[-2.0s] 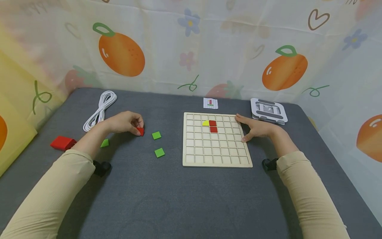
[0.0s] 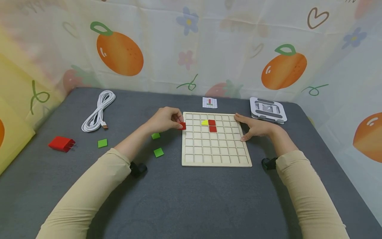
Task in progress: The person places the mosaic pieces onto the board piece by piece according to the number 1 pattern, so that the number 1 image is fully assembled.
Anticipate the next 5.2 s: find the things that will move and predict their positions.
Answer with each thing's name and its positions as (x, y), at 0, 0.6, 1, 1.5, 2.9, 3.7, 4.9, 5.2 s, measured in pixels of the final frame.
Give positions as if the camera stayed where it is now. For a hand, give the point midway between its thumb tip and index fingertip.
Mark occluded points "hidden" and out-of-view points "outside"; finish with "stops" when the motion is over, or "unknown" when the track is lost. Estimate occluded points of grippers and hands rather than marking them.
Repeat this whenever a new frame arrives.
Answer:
red square mosaic tile: (183, 125) (200, 127) (212, 130) (214, 134) stops
left hand: (179, 125) (197, 126) (208, 129) (210, 132) (209, 134) (203, 124) (158, 108) (141, 109)

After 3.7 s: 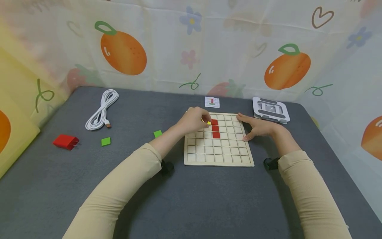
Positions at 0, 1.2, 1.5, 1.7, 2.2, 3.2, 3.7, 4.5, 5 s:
green square mosaic tile: (106, 141) (106, 141) (106, 141) (106, 141) (106, 141) (106, 141) (106, 142) (124, 136) (142, 131)
left hand: (206, 124) (161, 107) (144, 108) (132, 110) (110, 129) (104, 143) (104, 144) (122, 136) (139, 131)

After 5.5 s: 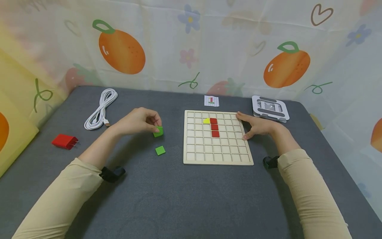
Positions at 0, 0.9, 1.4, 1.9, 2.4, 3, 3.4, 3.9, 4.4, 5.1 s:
green square mosaic tile: (159, 130) (186, 127) (200, 131) (207, 137) (208, 140) stops
left hand: (157, 130) (183, 127) (196, 130) (203, 134) (204, 138) (204, 139) (204, 139) (203, 140) (201, 136) (188, 126)

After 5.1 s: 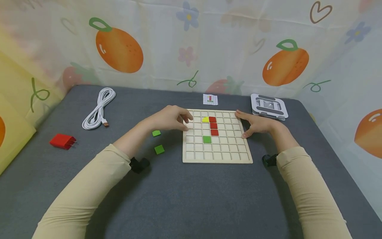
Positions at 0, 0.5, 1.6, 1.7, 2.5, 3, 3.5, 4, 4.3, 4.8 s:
green square mosaic tile: (156, 133) (156, 133) (156, 133) (156, 133) (156, 133) (155, 132) (153, 131) (156, 130) (163, 130) (174, 132)
left hand: (187, 125) (170, 118) (154, 129) (154, 130) (155, 133) (153, 132) (150, 131) (153, 129) (160, 130) (172, 131)

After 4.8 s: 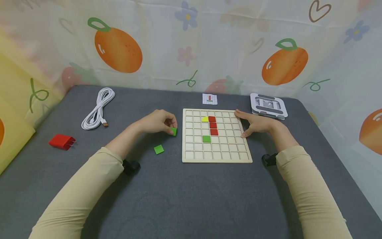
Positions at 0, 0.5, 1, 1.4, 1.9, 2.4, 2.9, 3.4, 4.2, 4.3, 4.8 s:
green square mosaic tile: (174, 131) (183, 132) (194, 132) (207, 135) (214, 137) stops
left hand: (171, 131) (179, 132) (191, 132) (203, 135) (210, 134) (212, 137) (211, 137) (210, 138) (206, 132) (205, 131) (197, 126)

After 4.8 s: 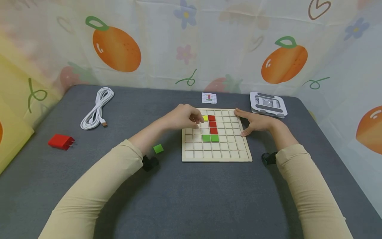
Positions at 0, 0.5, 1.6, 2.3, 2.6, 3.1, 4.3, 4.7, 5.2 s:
green square mosaic tile: (158, 149) (158, 149) (158, 149) (158, 149) (158, 149) (158, 148) (164, 147) (169, 146) (181, 142)
left hand: (196, 125) (181, 127) (155, 149) (155, 150) (155, 150) (154, 148) (161, 147) (166, 146) (177, 144)

